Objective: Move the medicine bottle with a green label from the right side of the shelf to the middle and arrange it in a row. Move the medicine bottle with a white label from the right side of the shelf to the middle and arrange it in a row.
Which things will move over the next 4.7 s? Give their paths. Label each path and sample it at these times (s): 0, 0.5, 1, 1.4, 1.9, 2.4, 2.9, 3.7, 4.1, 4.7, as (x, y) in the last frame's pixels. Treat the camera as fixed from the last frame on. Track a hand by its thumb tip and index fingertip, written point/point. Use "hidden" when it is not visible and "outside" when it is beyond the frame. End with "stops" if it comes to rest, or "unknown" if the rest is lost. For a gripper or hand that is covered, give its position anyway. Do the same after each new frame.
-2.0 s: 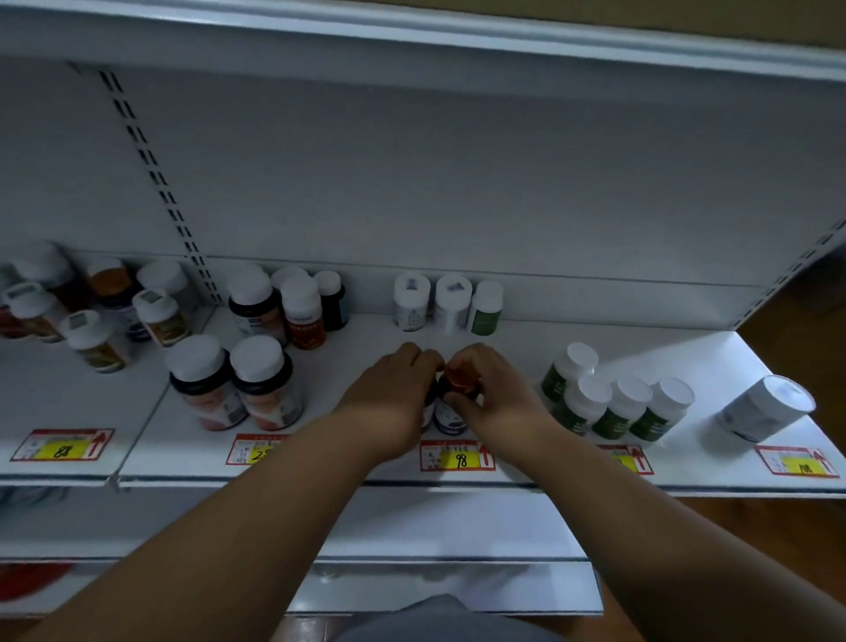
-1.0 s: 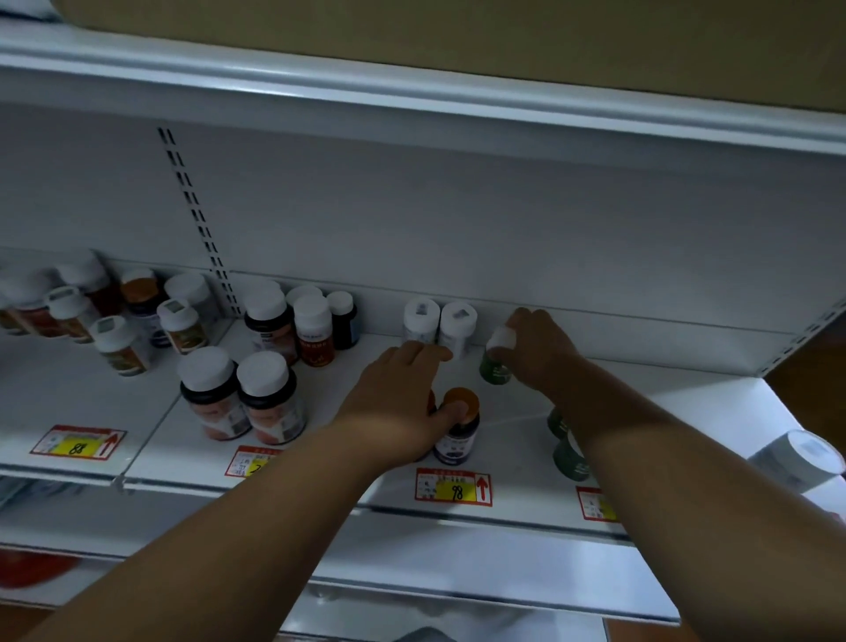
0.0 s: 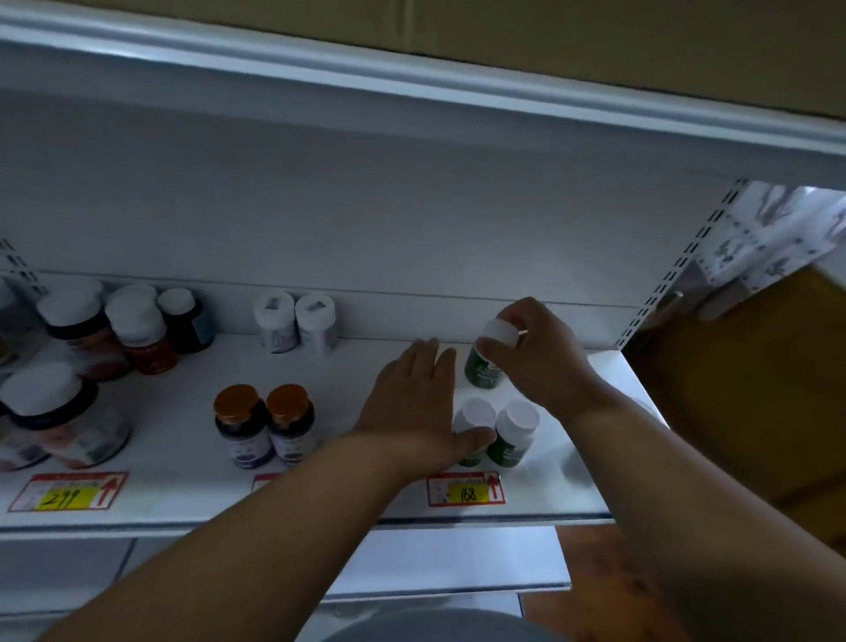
green-label bottle with white cap: (490, 353) (467, 373) (471, 379) stops
white bottle with white label: (317, 323) (317, 323) (322, 320) (322, 321) (343, 335) (343, 364) (371, 371) (699, 445) (642, 434) (650, 425)
left hand: (493, 424)/(450, 334) (501, 429)/(448, 349) (343, 387)/(303, 328) (241, 364)/(229, 309) (259, 376)/(265, 316) (225, 397)/(256, 340) (259, 408)/(295, 347) (714, 476)/(672, 418) (631, 446)/(635, 385) (657, 433)/(642, 371)
right hand: (478, 338)/(497, 323) (460, 369)/(462, 360) (325, 328)/(327, 304) (301, 315)/(328, 303) (312, 260)/(317, 280) (288, 300)/(319, 309) (344, 325)/(348, 321) (739, 429)/(742, 411) (663, 446)/(669, 409) (674, 434)/(676, 390)

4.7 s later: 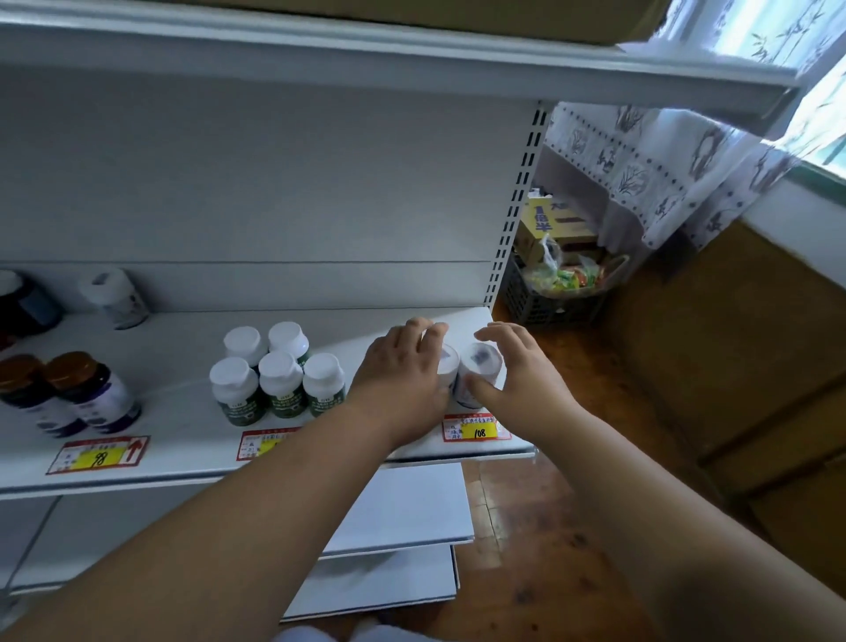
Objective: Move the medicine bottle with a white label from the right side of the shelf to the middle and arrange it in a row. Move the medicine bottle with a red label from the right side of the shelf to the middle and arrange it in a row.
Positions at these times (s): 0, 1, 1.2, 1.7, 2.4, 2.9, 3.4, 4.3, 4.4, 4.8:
white bottle with white label: (115, 298) (115, 298) (107, 302) (35, 276) (325, 316) (535, 357) (511, 373) (476, 393) (476, 393) hidden
left hand: (450, 376)/(440, 318) outside outside outside (292, 357)/(304, 289) (500, 384)/(492, 323) (479, 378)/(480, 330) (90, 434)/(74, 387) outside outside
right hand: (466, 376)/(473, 333) (87, 294)/(90, 263) (99, 294)/(97, 277) (8, 244)/(21, 241) (324, 297)/(337, 268) (529, 359)/(531, 325) (506, 386)/(500, 347) (79, 403)/(71, 364) outside outside

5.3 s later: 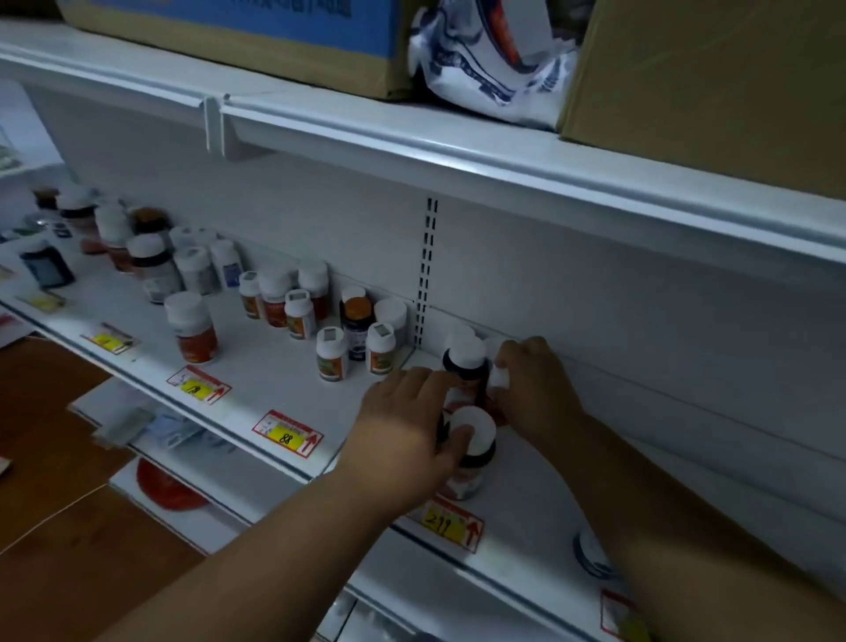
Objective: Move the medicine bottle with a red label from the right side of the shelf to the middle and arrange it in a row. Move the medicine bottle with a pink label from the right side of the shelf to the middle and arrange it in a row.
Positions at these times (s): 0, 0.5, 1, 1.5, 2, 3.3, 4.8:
red-label bottle with white cap: (498, 390) (503, 389) (307, 368) (231, 339) (222, 336) stops
large dark bottle with pink label: (465, 367) (465, 367) (465, 367) (465, 367) (465, 367) (461, 372) (515, 482)
left hand: (462, 429)/(446, 394) (422, 400)/(426, 342) (250, 386)/(280, 343) (182, 329)/(210, 285) (188, 336)/(218, 293) (388, 388)/(408, 354) (477, 460)/(489, 394)
right hand: (493, 393)/(502, 367) (511, 340)/(523, 326) (291, 320)/(291, 307) (203, 324)/(217, 302) (192, 323)/(209, 299) (443, 367)/(470, 338) (500, 461)/(511, 423)

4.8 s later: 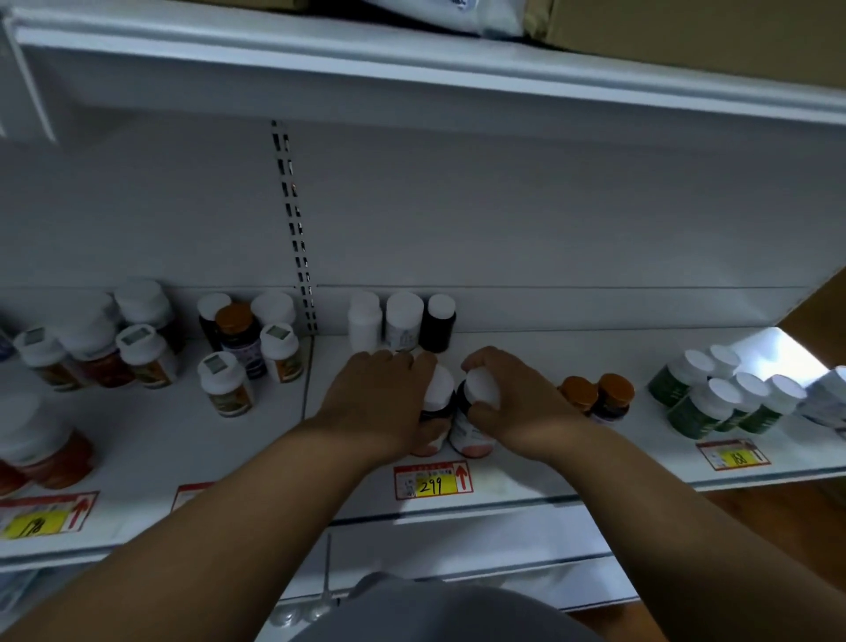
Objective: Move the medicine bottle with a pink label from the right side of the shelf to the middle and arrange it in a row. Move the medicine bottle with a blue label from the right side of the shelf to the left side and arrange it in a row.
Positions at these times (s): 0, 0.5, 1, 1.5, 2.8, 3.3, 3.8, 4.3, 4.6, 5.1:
dark bottle with blue label: (438, 323) (440, 319) (441, 329) (407, 347) outside outside outside outside outside hidden
left hand: (451, 413)/(431, 349) (442, 384)/(411, 322) (413, 364)/(380, 316) (358, 367)/(357, 315) outside outside outside outside outside (31, 606)/(72, 527)
right hand: (469, 403)/(462, 366) (445, 302)/(442, 281) (440, 317)/(443, 301) (385, 281)/(402, 296) outside outside outside outside outside (33, 575)/(64, 534)

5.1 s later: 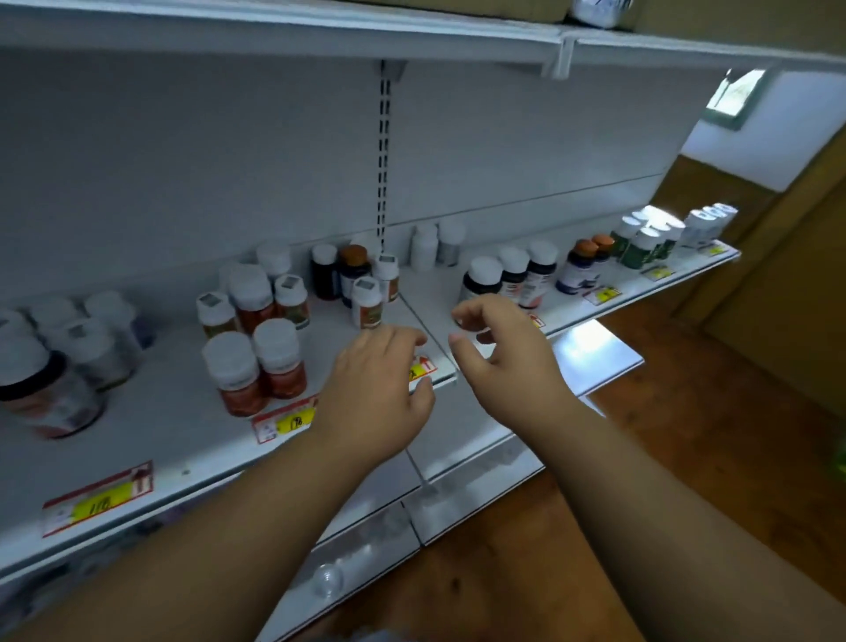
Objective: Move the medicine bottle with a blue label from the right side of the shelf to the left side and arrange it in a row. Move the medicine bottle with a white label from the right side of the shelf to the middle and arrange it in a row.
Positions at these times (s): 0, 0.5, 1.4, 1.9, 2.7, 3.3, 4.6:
white bottle with white label: (451, 242) (451, 242) (488, 204) (531, 244) (800, 259) (776, 192) (687, 202)
left hand: (424, 378)/(419, 338) (485, 270)/(470, 243) (532, 220)/(481, 206) (546, 270)/(496, 254) (825, 261)/(778, 244) (778, 210)/(757, 201) (731, 219)/(723, 209)
right hand: (453, 334)/(452, 316) (491, 217)/(491, 208) (513, 158)/(501, 190) (540, 194)/(532, 203) (827, 214)/(812, 222) (800, 162)/(794, 161) (706, 186)/(699, 183)

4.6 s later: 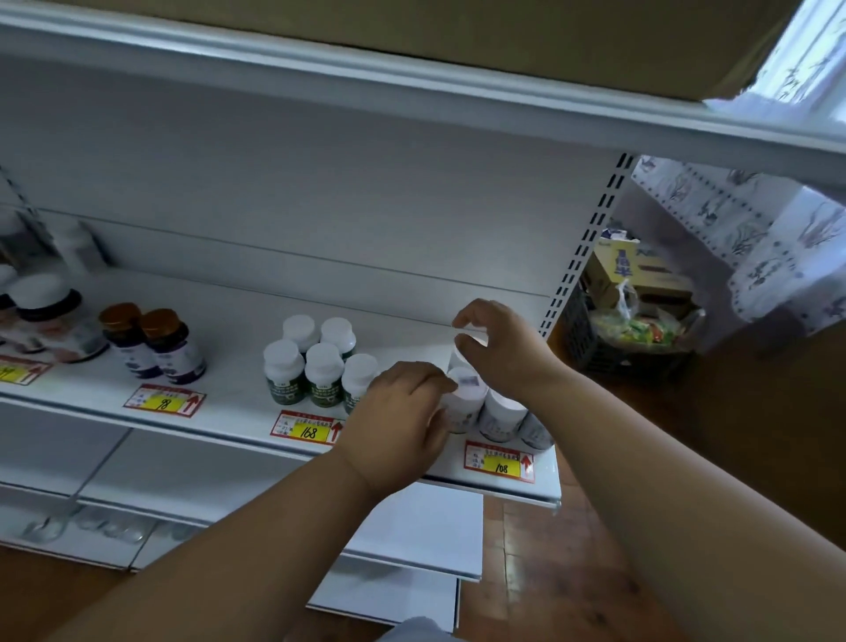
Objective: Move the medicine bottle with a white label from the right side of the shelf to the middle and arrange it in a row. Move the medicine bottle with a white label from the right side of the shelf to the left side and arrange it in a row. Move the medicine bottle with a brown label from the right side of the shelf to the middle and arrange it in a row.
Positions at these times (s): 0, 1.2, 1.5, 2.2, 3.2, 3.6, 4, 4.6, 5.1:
small white bottle with blue-purple label: (77, 248) (77, 248) (75, 251) outside outside outside outside outside outside
left hand: (439, 415)/(449, 388) outside outside outside outside outside outside outside outside
right hand: (459, 334)/(454, 322) outside (53, 236)/(56, 228) outside outside outside outside outside outside

